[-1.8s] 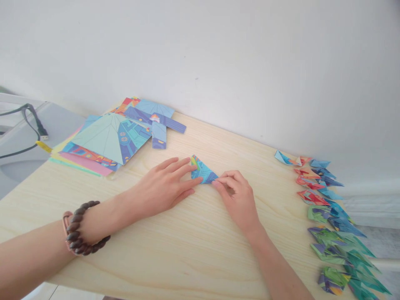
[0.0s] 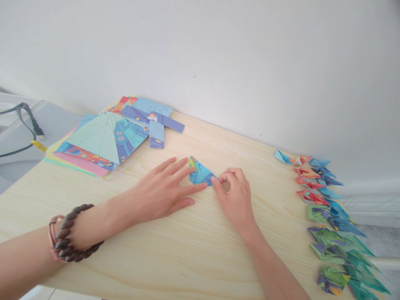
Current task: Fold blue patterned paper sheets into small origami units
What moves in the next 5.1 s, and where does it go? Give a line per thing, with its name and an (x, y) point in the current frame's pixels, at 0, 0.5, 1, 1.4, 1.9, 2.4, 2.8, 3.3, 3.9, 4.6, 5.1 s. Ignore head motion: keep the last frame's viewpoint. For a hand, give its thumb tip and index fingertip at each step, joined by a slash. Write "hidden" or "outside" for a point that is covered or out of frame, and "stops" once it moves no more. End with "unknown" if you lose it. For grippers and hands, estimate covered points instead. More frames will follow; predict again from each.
left hand: (193, 200)/(209, 185) (194, 200)/(207, 184) (194, 199)/(207, 186) (193, 199)/(206, 187) (193, 199)/(206, 186) (192, 199)/(207, 185) (192, 199)/(207, 185) (192, 199)/(206, 186) (191, 200)/(204, 187) (185, 200)/(197, 191) (188, 199)/(199, 191)
right hand: (216, 179)/(218, 185) (216, 178)/(219, 184) (216, 178)/(220, 184) (217, 178)/(219, 184) (216, 177)/(219, 184) (218, 181)/(220, 179) (216, 185)/(219, 179) (228, 182)/(224, 179) (222, 182)/(222, 176) (219, 184)/(221, 177) (209, 187)/(217, 177)

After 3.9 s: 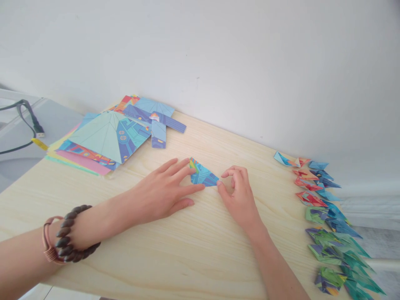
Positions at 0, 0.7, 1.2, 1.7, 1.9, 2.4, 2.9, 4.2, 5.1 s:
blue patterned folded paper: (202, 174) (203, 175) (203, 176) (203, 175) (203, 176) (204, 176) (207, 181) (200, 191) (200, 193)
left hand: (192, 200)/(205, 187) (187, 200)/(199, 191) (190, 199)/(200, 191) (190, 198)/(199, 191) (190, 199)/(199, 192) (189, 198)/(201, 191) (192, 189)/(205, 181) (190, 183)/(194, 185) (174, 183)/(187, 191)
right hand: (223, 183)/(223, 177) (220, 185)/(222, 177) (210, 187)/(218, 177) (213, 187)/(219, 176) (219, 186)/(222, 175) (228, 183)/(223, 173) (214, 185)/(212, 174) (215, 191)/(209, 186) (222, 191)/(209, 189)

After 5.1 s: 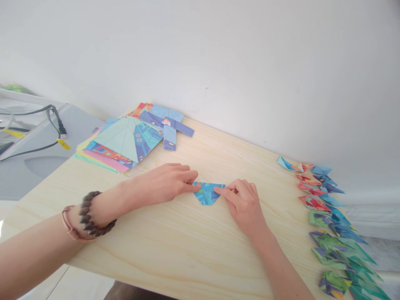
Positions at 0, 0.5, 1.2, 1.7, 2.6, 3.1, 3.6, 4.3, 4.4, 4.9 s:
blue patterned folded paper: (208, 193) (208, 193) (220, 192) (219, 193) (219, 192) (219, 193) (220, 193) (219, 197) stops
left hand: (184, 182)/(195, 190) (187, 196)/(195, 194) (209, 190)/(218, 188) (208, 189)/(210, 191) (202, 191)/(213, 190) (204, 193)/(212, 192) (205, 193)/(212, 192) (201, 195)/(212, 195) (204, 195)/(213, 193) (209, 199)/(212, 192)
right hand: (227, 192)/(215, 190) (223, 199)/(214, 191) (227, 186)/(228, 189) (226, 186)/(228, 191) (227, 186)/(229, 191) (229, 188)/(228, 180) (238, 189)/(231, 179) (231, 190)/(225, 182) (226, 192)/(223, 185) (220, 196)/(221, 186)

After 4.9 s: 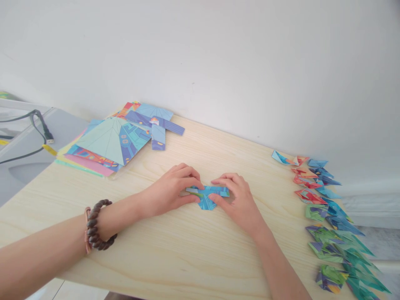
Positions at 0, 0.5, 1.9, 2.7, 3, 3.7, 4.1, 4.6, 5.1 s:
blue patterned folded paper: (208, 196) (205, 185) stops
left hand: (200, 199)/(203, 191) (195, 186)/(201, 186) (188, 186)/(200, 189) (195, 182)/(194, 184) (194, 183)/(197, 184) (185, 183)/(205, 191) (187, 183)/(209, 190) (181, 183)/(202, 191) (193, 193)/(199, 194)
right hand: (212, 195)/(213, 184) (220, 192)/(215, 197) (222, 192)/(222, 195) (220, 189)/(223, 194) (220, 189)/(223, 194) (221, 189)/(224, 191) (226, 186)/(226, 187) (224, 187)/(226, 187) (221, 189)/(222, 183)

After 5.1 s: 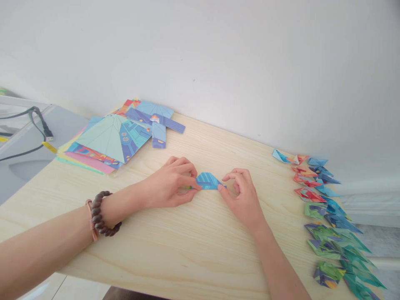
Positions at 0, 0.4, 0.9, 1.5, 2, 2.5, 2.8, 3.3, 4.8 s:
blue patterned folded paper: (207, 182) (206, 181) (207, 182) (208, 182) (209, 181) (208, 180) (206, 181) (199, 188) (200, 195)
left hand: (194, 191)/(199, 192) (194, 191)/(200, 192) (195, 192)/(201, 192) (195, 192)/(202, 193) (193, 192)/(201, 193) (193, 187)/(201, 188) (196, 186)/(205, 175) (192, 192)/(205, 174) (185, 199)/(196, 191)
right hand: (222, 187)/(223, 181) (220, 187)/(218, 180) (230, 185)/(223, 179) (223, 186)/(220, 172) (232, 185)/(223, 173) (216, 189)/(216, 176) (214, 189)/(215, 177) (207, 192)/(207, 183) (210, 200)/(208, 197)

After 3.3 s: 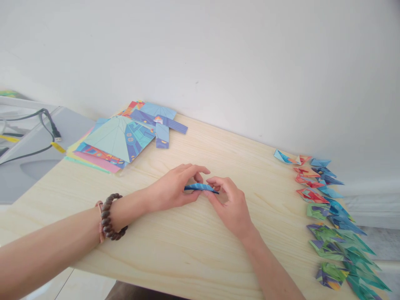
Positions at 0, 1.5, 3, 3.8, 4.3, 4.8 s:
blue patterned folded paper: (201, 187) (203, 194) (217, 186) (218, 191) stops
left hand: (195, 191)/(208, 174) (188, 198)/(199, 190) (189, 191)/(196, 184) (202, 187)/(198, 177) (199, 183)/(197, 182) (199, 182)/(200, 181)
right hand: (209, 192)/(209, 183) (212, 199)/(210, 196) (223, 193)/(222, 187) (214, 197)/(215, 199) (216, 197)/(213, 198) (217, 195)/(210, 189)

